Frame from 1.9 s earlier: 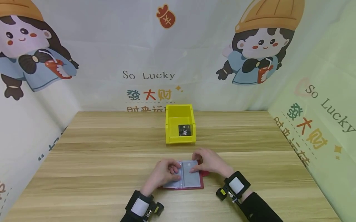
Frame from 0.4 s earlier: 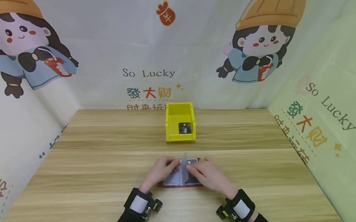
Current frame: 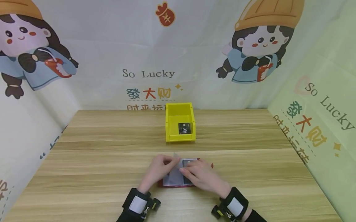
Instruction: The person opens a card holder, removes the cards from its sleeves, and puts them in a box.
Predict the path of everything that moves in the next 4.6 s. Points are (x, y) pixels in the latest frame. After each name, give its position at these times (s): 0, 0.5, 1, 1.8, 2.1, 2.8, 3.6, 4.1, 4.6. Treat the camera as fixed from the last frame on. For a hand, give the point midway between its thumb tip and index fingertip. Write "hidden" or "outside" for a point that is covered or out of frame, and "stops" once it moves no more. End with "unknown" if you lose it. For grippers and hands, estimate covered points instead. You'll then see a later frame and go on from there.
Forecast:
left hand: (175, 159) (168, 163) (165, 158) (180, 162) stops
right hand: (179, 170) (176, 169) (184, 167) stops

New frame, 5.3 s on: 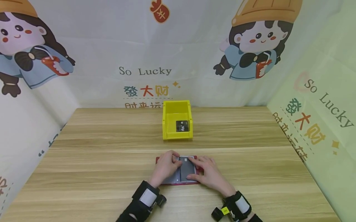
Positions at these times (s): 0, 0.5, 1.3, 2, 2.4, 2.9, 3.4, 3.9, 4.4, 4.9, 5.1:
black chip card: (187, 169) (186, 169) (182, 169) (178, 168) (175, 168) (170, 164) (169, 148) (179, 130) (182, 122) (182, 124) (183, 125)
left hand: (176, 156) (176, 156) (173, 156) (172, 156) (169, 156) (165, 154) (164, 140) (171, 127) (173, 116) (177, 121) (178, 123)

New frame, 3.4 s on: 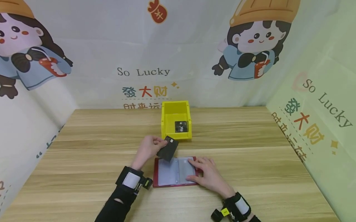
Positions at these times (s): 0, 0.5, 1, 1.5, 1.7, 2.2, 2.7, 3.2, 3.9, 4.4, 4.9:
black chip card: (167, 149) (178, 131) (181, 123) (181, 125) stops
left hand: (162, 141) (170, 128) (172, 117) (176, 121) (177, 124) (177, 128) (178, 127) (170, 161) stops
right hand: (183, 165) (183, 164) (183, 165) (183, 165) (183, 165) (183, 165) (183, 164) (183, 165) (184, 161) (185, 157) (183, 159)

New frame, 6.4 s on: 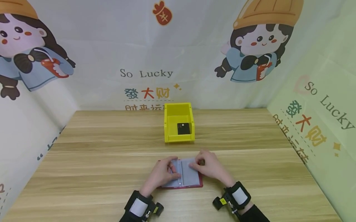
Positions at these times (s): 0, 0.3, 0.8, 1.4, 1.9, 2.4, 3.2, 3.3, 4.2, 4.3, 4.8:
left hand: (175, 162) (174, 161) (175, 160) (172, 160) (167, 162) (163, 160) (176, 162) stops
right hand: (188, 163) (185, 165) (183, 165) (178, 169) (178, 170) (189, 161) stops

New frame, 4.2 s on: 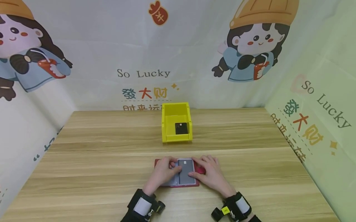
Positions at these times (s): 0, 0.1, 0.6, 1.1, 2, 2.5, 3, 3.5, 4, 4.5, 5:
black chip card: (187, 172) (187, 172) (187, 172) (187, 172) (185, 172) (183, 172) (180, 172) (173, 170) (170, 162) (172, 147) (175, 135)
left hand: (175, 161) (175, 161) (175, 161) (175, 160) (174, 159) (174, 160) (172, 159) (166, 160) (163, 153) (163, 139) (167, 129)

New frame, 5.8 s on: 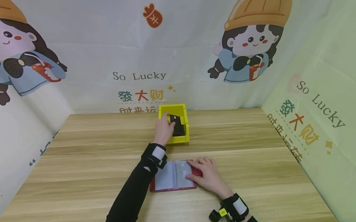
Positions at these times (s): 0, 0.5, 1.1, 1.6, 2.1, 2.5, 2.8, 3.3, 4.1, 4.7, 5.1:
left hand: (169, 117) (170, 123) (172, 127) (171, 127) (175, 131) (172, 156) (170, 162) (170, 166) (168, 163) (167, 161) (162, 164)
right hand: (182, 164) (181, 165) (182, 165) (182, 165) (181, 165) (182, 164) (182, 164) (181, 163) (180, 168) (172, 171) (175, 170)

